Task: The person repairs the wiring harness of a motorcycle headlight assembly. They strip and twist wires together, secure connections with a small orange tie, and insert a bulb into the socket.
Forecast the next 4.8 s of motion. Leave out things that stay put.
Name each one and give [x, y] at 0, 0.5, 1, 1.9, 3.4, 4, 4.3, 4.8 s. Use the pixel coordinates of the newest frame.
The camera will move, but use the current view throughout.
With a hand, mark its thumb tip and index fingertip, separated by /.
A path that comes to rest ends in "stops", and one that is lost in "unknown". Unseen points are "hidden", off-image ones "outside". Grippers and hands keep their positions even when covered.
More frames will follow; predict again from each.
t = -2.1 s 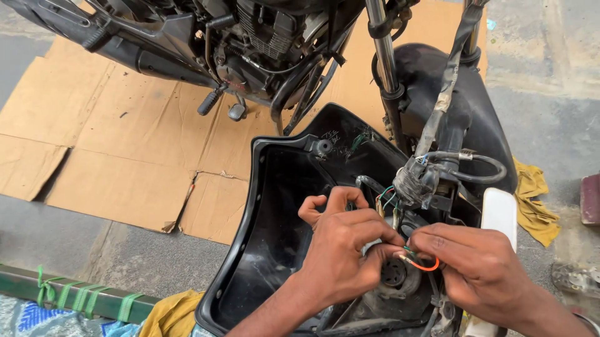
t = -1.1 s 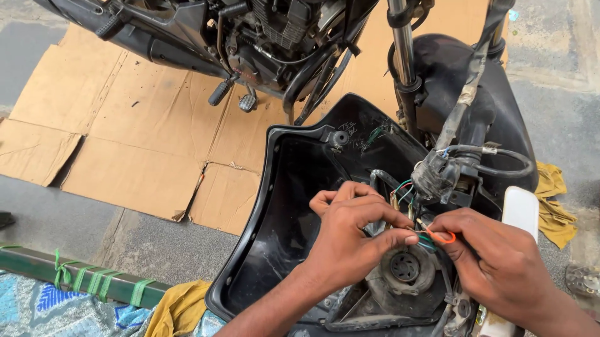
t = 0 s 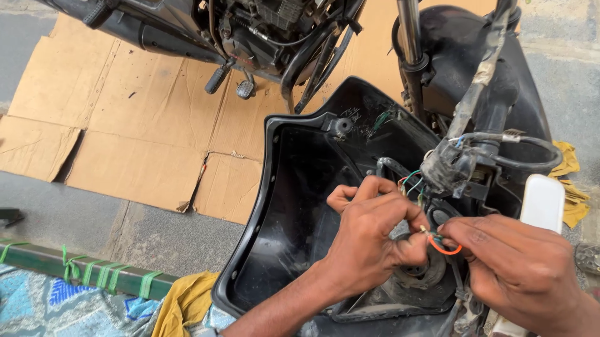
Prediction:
orange, blue and green wire bunch: [443, 247] [453, 236] [448, 241] [444, 236] [438, 245] stops
left hand: [426, 242]/[419, 229] [433, 240]/[422, 229] [427, 243]/[421, 222] [393, 209]/[389, 212] [400, 239]/[405, 231] [405, 246]/[405, 234] [409, 243]/[403, 241] [400, 220]/[396, 237]
right hand: [479, 251]/[456, 224] [461, 236]/[456, 221] [452, 240]/[451, 225] [456, 243]/[450, 223] [454, 244]/[444, 226] [453, 246]/[441, 228] [455, 246]/[442, 228] [460, 246]/[443, 225]

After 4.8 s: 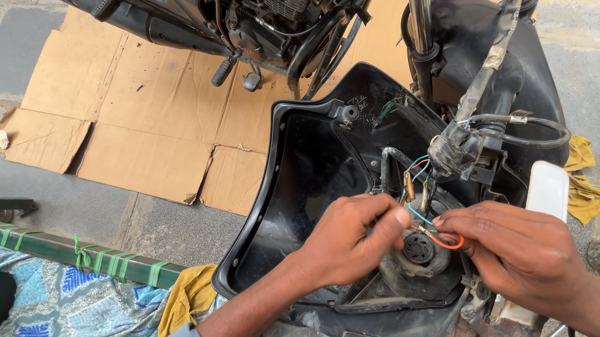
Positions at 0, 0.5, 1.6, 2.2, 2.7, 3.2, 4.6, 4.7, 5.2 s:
black headlight housing: [366, 202] [366, 202] [366, 202] [366, 202] [366, 202] [366, 202] [366, 202] [366, 202] [367, 220]
orange, blue and green wire bunch: [443, 241] [441, 242] [443, 242] [443, 244] [444, 246] [443, 248] [415, 208] stops
left hand: [404, 214]/[401, 232] [402, 238]/[406, 226] [410, 242]/[407, 238] [415, 235]/[402, 245] [425, 251]/[422, 234] [423, 254]/[407, 247] [376, 239]/[358, 222] [340, 229]/[326, 205] [281, 237]/[254, 212]
right hand: [466, 240]/[448, 220] [461, 242]/[445, 221] [463, 241]/[448, 222] [463, 245]/[449, 225] [460, 246]/[447, 228] [476, 247]/[450, 225] [468, 224]/[463, 206] [463, 224]/[461, 208] [453, 223]/[458, 208]

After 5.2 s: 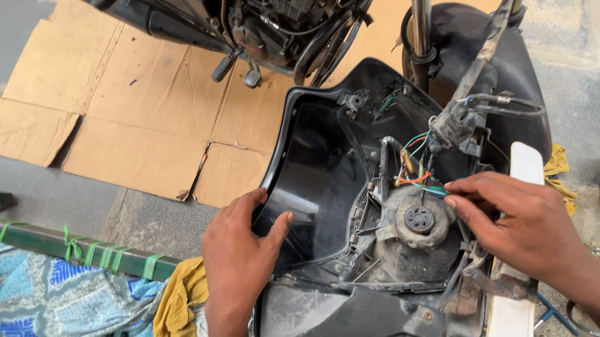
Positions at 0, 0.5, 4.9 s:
black headlight housing: [370, 201] [367, 202] [440, 171]
left hand: [287, 216]/[260, 193] [260, 227]/[233, 197] outside
right hand: [451, 204]/[455, 191] [506, 203]/[544, 163] [541, 198]/[523, 200]

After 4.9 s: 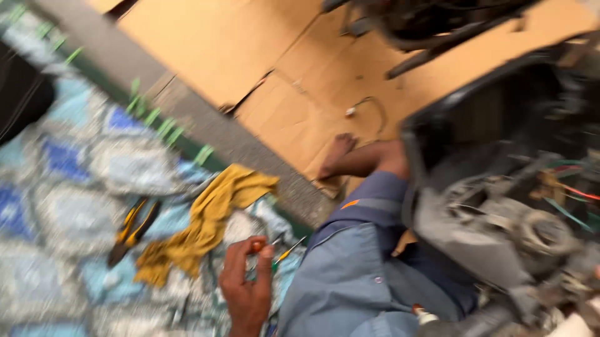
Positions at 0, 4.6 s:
black headlight housing: [511, 192] [473, 253]
white bulb socket with lead: [352, 111] [428, 124]
small amber bulb: [257, 246] [444, 139]
left hand: [267, 248]/[262, 240] [443, 142]/[457, 128]
right hand: outside/[586, 255] outside

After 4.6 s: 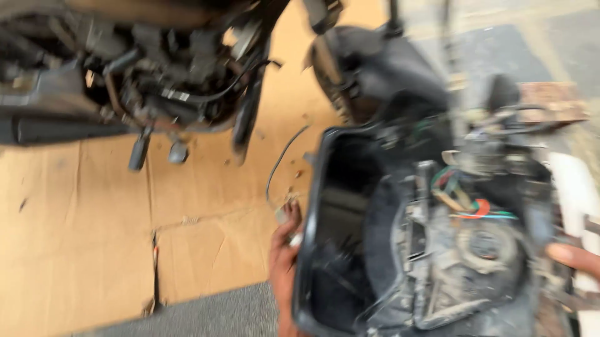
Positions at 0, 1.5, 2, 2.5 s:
black headlight housing: [422, 234] [468, 231] [504, 238] [504, 238]
white bulb socket with lead: [282, 214] [498, 208] [493, 225] [509, 248]
small amber bulb: [295, 241] [493, 225] [502, 247] hidden
left hand: [297, 244]/[294, 221] [491, 216]/[504, 182] [502, 236]/[509, 196] [489, 259]/[506, 241]
right hand: [564, 252]/[563, 229] [509, 237]/[492, 163] [509, 139]/[467, 137] [554, 86]/[505, 78]

